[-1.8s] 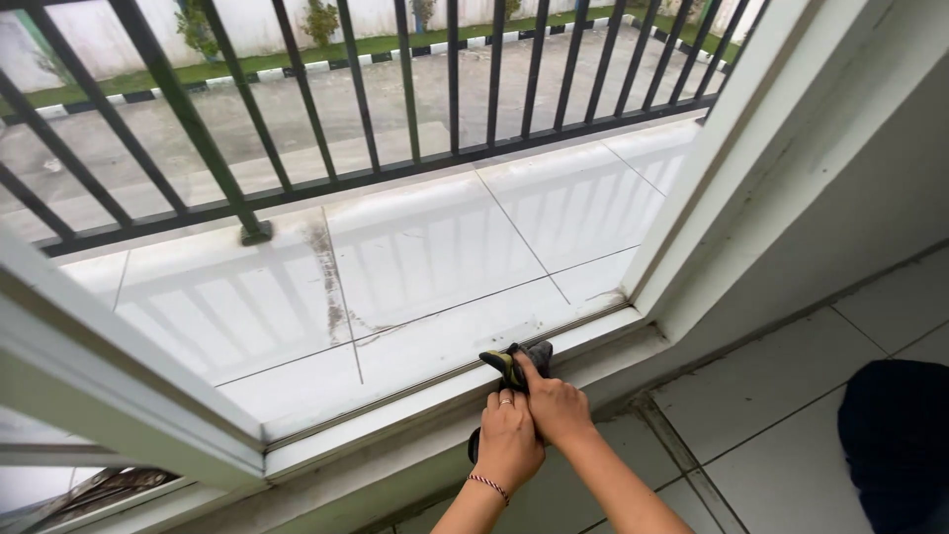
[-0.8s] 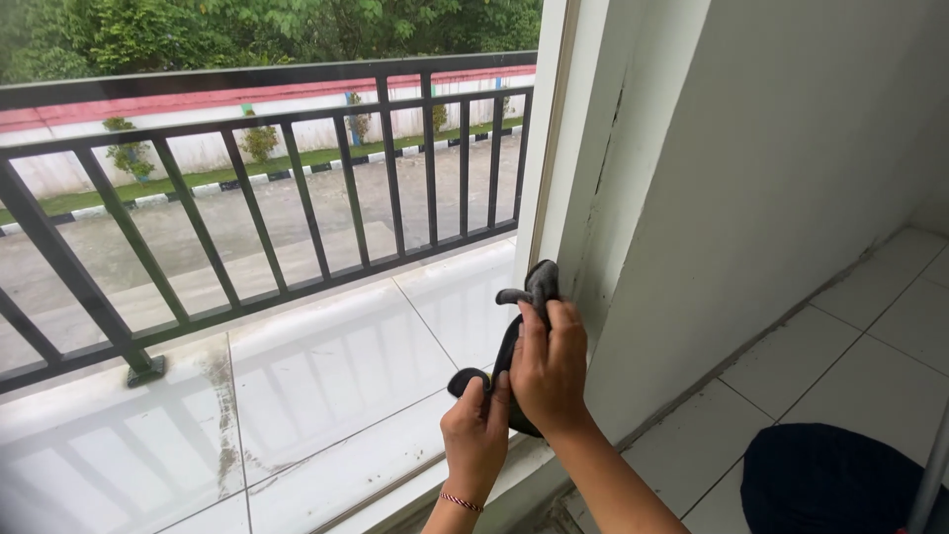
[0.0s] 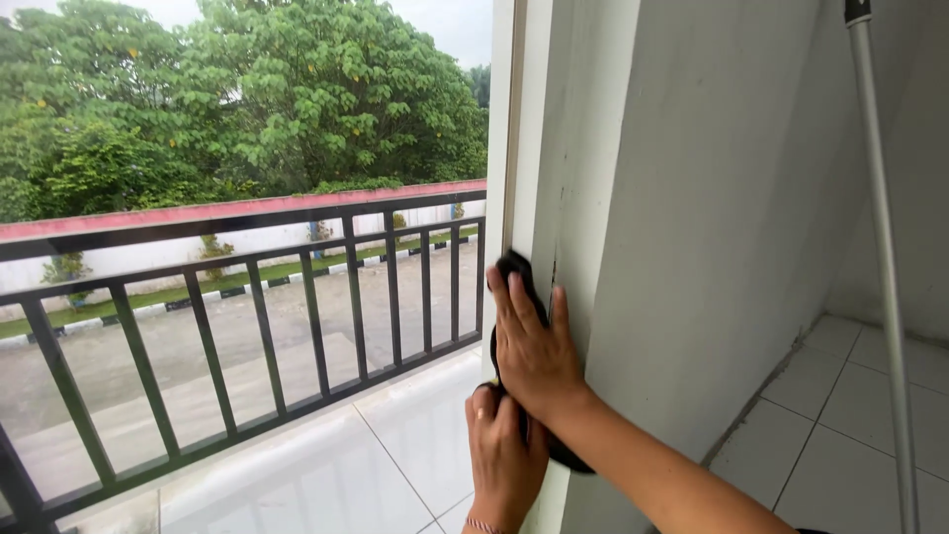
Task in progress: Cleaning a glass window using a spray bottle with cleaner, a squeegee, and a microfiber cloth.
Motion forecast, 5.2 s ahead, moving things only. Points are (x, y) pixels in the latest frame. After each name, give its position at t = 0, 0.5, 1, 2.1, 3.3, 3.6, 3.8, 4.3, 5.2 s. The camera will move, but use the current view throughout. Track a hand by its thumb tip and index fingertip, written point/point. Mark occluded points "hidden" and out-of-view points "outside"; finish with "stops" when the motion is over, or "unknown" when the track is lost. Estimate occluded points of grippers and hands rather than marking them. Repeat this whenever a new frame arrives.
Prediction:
dark microfiber cloth: (526, 356) (489, 208) (506, 69) (525, 476) outside outside outside outside outside
left hand: (532, 412)/(528, 406) (516, 310)/(486, 255) (532, 149)/(495, 89) outside/(518, 501) outside outside outside outside outside
right hand: (502, 324)/(501, 290) (459, 131)/(466, 83) outside (507, 448)/(504, 411) outside outside outside outside outside

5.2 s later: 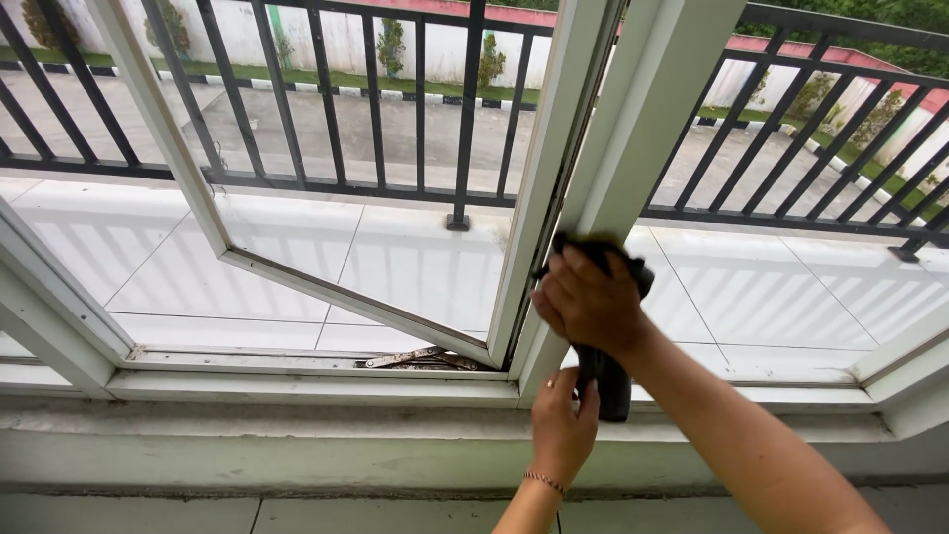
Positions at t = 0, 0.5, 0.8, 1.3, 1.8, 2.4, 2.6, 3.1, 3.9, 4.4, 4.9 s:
dark microfiber cloth: (601, 326) (549, 364) (596, 242) (748, 80) outside outside outside outside hidden hidden hidden
left hand: (592, 386)/(586, 374) (508, 414)/(506, 407) (540, 319)/(537, 301) (701, 182)/(684, 150) (633, 115)/(607, 92) outside outside outside unknown
right hand: (534, 285)/(548, 278) (526, 357)/(526, 345) (559, 222)/(573, 215) outside outside outside outside outside unknown

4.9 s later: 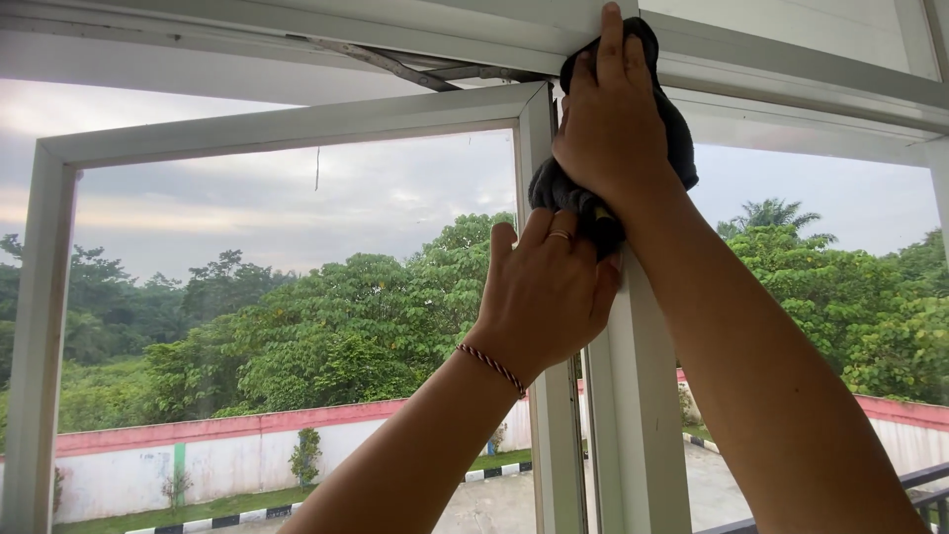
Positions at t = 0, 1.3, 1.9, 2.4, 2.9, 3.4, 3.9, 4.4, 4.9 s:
dark microfiber cloth: (623, 141) (449, 55) (628, 75) (669, 106) (455, 3) (561, 40) outside (398, 10) (270, 12)
left hand: (606, 257)/(587, 252) (509, 169)/(506, 154) (621, 111)/(610, 62) (536, 102)/(559, 69) outside (491, 77)/outside (266, 35)/outside (276, 49)/outside (203, 93)/outside
right hand: (572, 108)/(586, 59) outside (613, 29)/outside (617, 5)/outside unknown

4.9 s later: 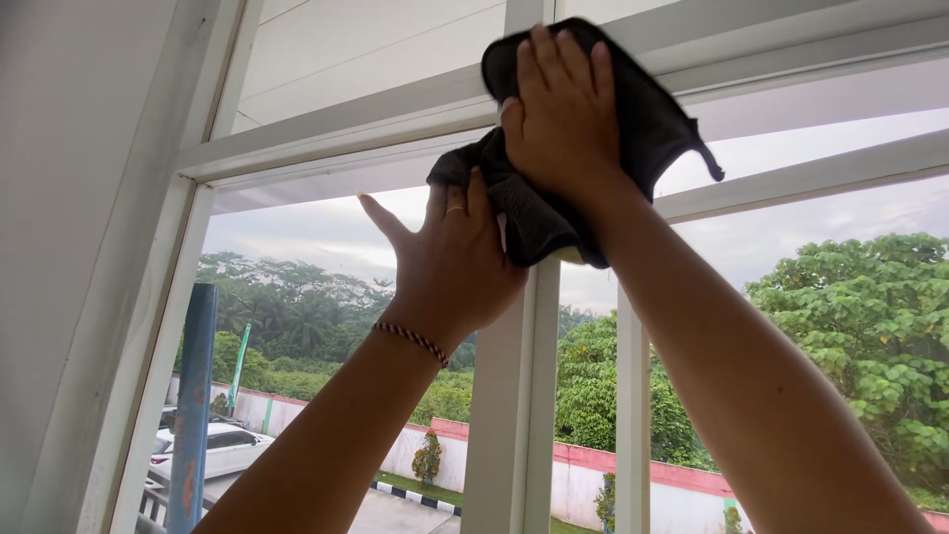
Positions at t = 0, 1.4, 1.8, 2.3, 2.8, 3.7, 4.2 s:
dark microfiber cloth: (571, 156) (556, 203) (594, 383) (661, 350) (746, 347) (711, 512) outside
left hand: (527, 229)/(474, 173) (531, 240)/(497, 199) (602, 447)/(551, 349) (690, 422)/(612, 304) (774, 466)/(684, 331) outside/(680, 523) outside
right hand: (515, 103)/(525, 45) (530, 167)/(507, 128) (564, 309)/(541, 267) (612, 244)/(638, 174) (651, 238)/(688, 154) (634, 440)/(604, 375) outside

